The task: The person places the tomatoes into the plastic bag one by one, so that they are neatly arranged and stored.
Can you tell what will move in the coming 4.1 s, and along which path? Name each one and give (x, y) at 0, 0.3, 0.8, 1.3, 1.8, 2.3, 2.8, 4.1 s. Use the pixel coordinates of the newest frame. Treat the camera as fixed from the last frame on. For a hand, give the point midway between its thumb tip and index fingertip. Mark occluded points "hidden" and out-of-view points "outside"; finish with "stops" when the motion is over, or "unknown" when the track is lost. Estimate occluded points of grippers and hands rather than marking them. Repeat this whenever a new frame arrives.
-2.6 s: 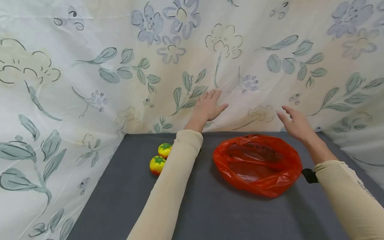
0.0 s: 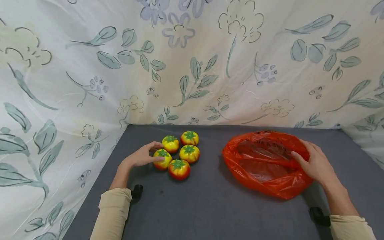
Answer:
yellow-red tomato: (162, 159) (162, 159) (160, 155) (158, 147) (163, 136) (173, 127) (195, 120) (256, 127)
left hand: (164, 153) (166, 156) (164, 153) (162, 145) (165, 133) (173, 123) (197, 116) (259, 125)

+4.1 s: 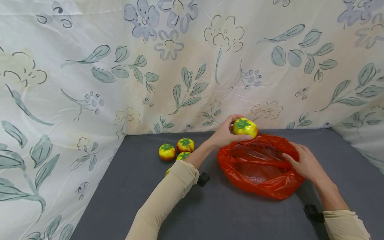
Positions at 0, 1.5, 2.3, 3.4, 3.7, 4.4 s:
yellow-red tomato: (245, 129) (276, 146) (271, 155) stops
left hand: (248, 127) (282, 143) (276, 152) (272, 152) stops

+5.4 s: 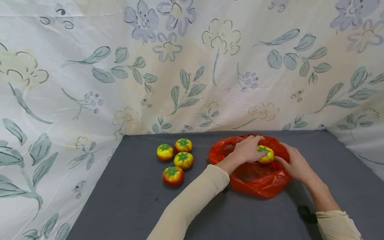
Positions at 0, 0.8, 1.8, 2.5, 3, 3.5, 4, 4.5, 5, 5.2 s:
yellow-red tomato: (165, 152) (165, 152) (165, 152) (165, 152) (165, 152) (165, 152) (165, 152) (165, 153) (161, 148) (161, 145)
left hand: (269, 146) (251, 131) (204, 123) (179, 123) (161, 125) (156, 137) (163, 144) (168, 149) (163, 144) (162, 140)

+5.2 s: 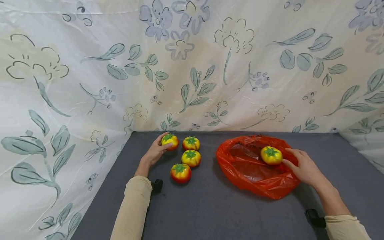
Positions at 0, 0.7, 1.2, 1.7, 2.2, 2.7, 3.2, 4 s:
yellow-red tomato: (170, 142) (188, 127) (216, 126) (252, 137) (270, 152) (273, 158) (277, 164) (276, 169)
left hand: (171, 138) (189, 121) (218, 122) (255, 133) (274, 149) (278, 157) (280, 162) (277, 162)

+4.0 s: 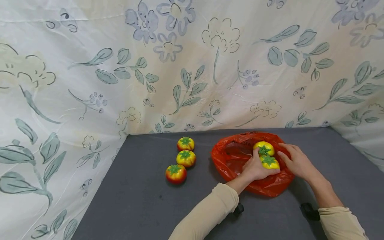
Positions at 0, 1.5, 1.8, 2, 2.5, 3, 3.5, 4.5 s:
left hand: (270, 159) (259, 137) (255, 130) (249, 124) (227, 116) (197, 117) (180, 127) (177, 152)

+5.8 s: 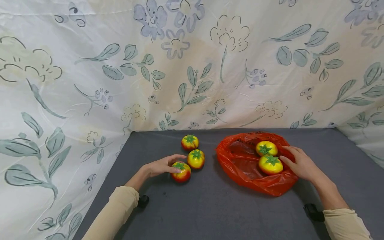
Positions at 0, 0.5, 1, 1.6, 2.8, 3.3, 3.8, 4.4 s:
mostly red tomato: (181, 172) (181, 173) (180, 173) (176, 165) (182, 129) (194, 125) (214, 127) (238, 132)
left hand: (184, 164) (183, 167) (183, 169) (179, 161) (182, 125) (195, 121) (215, 123) (238, 128)

